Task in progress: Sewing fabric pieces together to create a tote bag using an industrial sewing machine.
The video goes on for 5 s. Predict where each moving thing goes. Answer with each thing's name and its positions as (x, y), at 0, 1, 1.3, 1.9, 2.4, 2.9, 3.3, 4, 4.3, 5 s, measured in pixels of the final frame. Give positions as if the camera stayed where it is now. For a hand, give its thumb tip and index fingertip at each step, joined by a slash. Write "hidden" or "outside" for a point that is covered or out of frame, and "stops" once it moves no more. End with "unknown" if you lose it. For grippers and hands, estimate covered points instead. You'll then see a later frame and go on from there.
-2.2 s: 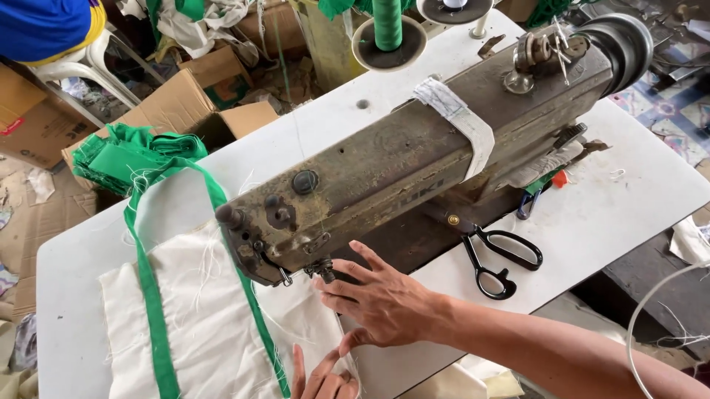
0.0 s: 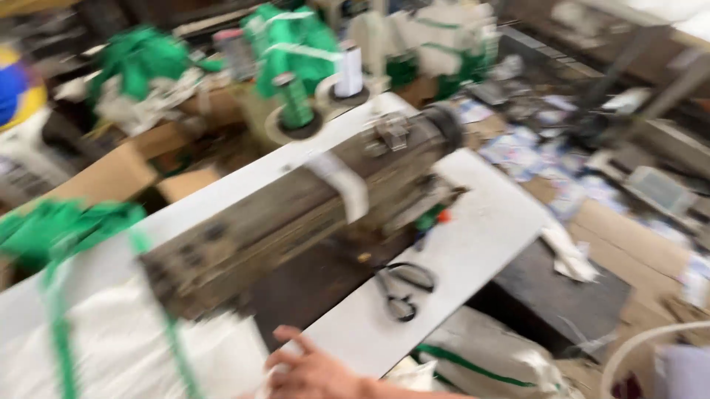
cream fabric tote bag with green straps: (133, 355) (109, 377) (109, 365) (113, 350) (105, 354) (101, 354) (99, 361) (98, 361) (100, 357) (94, 354)
left hand: outside/(254, 397) (232, 367)/(237, 347) (229, 354)/(235, 333) (229, 354)/(217, 340) (231, 357)/(234, 349) (219, 340)/(226, 368) (221, 334)/(210, 373) (225, 342)/(226, 366) (227, 378)/(235, 350) (236, 378)/(235, 349)
right hand: (270, 390)/(282, 397) (248, 359)/(248, 374) (246, 341)/(241, 356) (238, 337)/(243, 345) (235, 343)/(242, 344) (234, 342)/(222, 337) (237, 357)/(241, 350) (245, 359)/(242, 353) outside/(251, 349) outside/(242, 348)

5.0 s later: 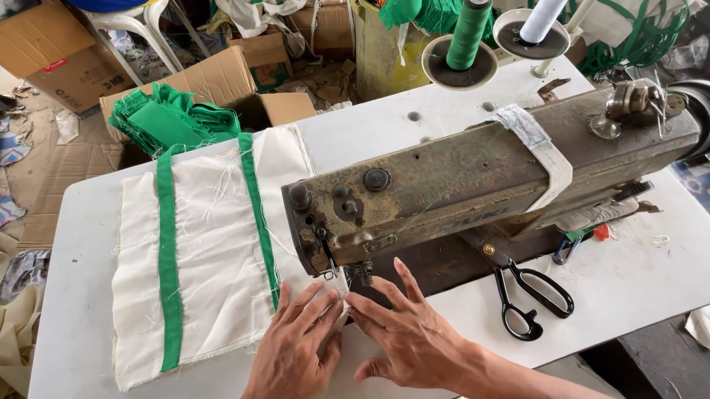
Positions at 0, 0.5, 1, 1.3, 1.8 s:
cream fabric tote bag with green straps: (220, 264) (221, 253) (219, 248) stops
left hand: (338, 333)/(342, 303) (325, 317)/(337, 287) (322, 303)/(332, 279) (320, 300)/(330, 279) (327, 304)/(330, 281)
right hand: (350, 379)/(352, 307) (350, 353)/(348, 291) (346, 336)/(340, 275) (352, 333)/(351, 280) (462, 350)/(461, 294)

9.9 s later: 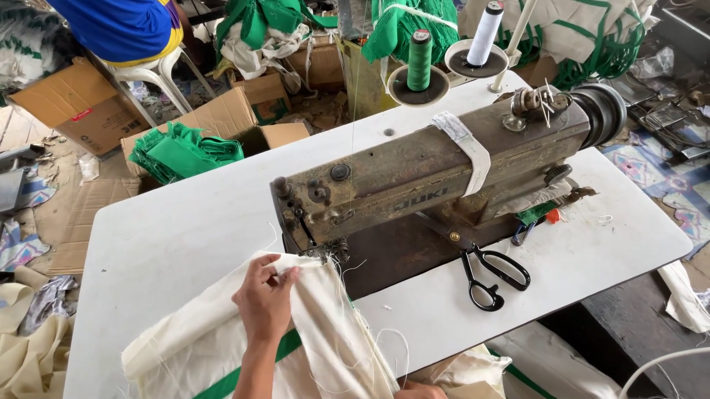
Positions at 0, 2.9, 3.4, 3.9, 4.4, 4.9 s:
cream fabric tote bag with green straps: (266, 349) (250, 358) (248, 351) (245, 363) (249, 370) (252, 371)
left hand: (295, 269)/(281, 262) (327, 301)/(324, 268) (329, 300)/(325, 266) (324, 305)/(324, 268) stops

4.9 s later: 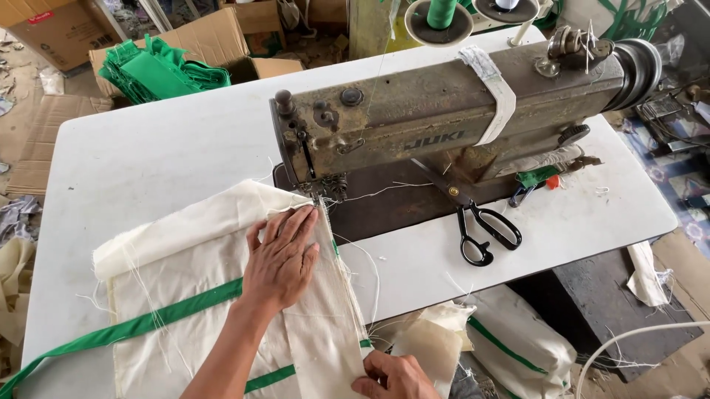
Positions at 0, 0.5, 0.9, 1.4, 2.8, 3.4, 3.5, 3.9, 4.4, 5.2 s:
right hand: (355, 384)/(373, 382) (356, 373)/(364, 376) (368, 359)/(356, 347) (363, 353)/(368, 345) (381, 366)/(367, 318) (372, 323)/(359, 322) (365, 331)/(359, 331) (367, 329)/(359, 331) (356, 340)/(343, 335) (362, 337)/(360, 341)

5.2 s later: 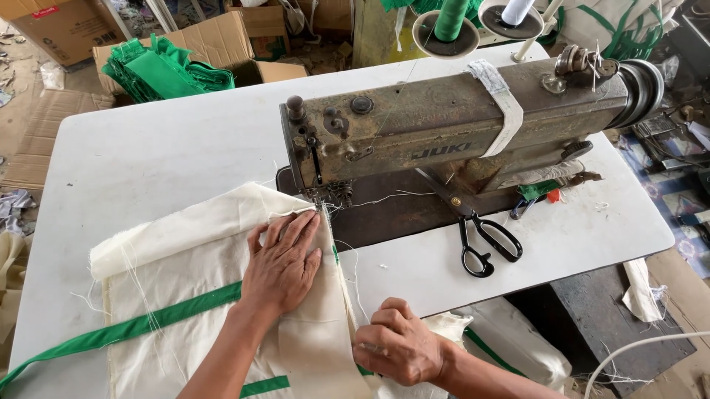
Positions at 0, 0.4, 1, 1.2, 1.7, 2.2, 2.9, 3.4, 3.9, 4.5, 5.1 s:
right hand: (360, 345)/(357, 349) (374, 360)/(374, 354) (372, 355)/(380, 348) (369, 353)/(377, 348) (364, 353)/(371, 346) (365, 364)/(356, 331) (362, 355)/(344, 346) (374, 358)/(355, 361) (377, 361)/(359, 363) (372, 365)/(358, 364) (357, 367)/(351, 362)

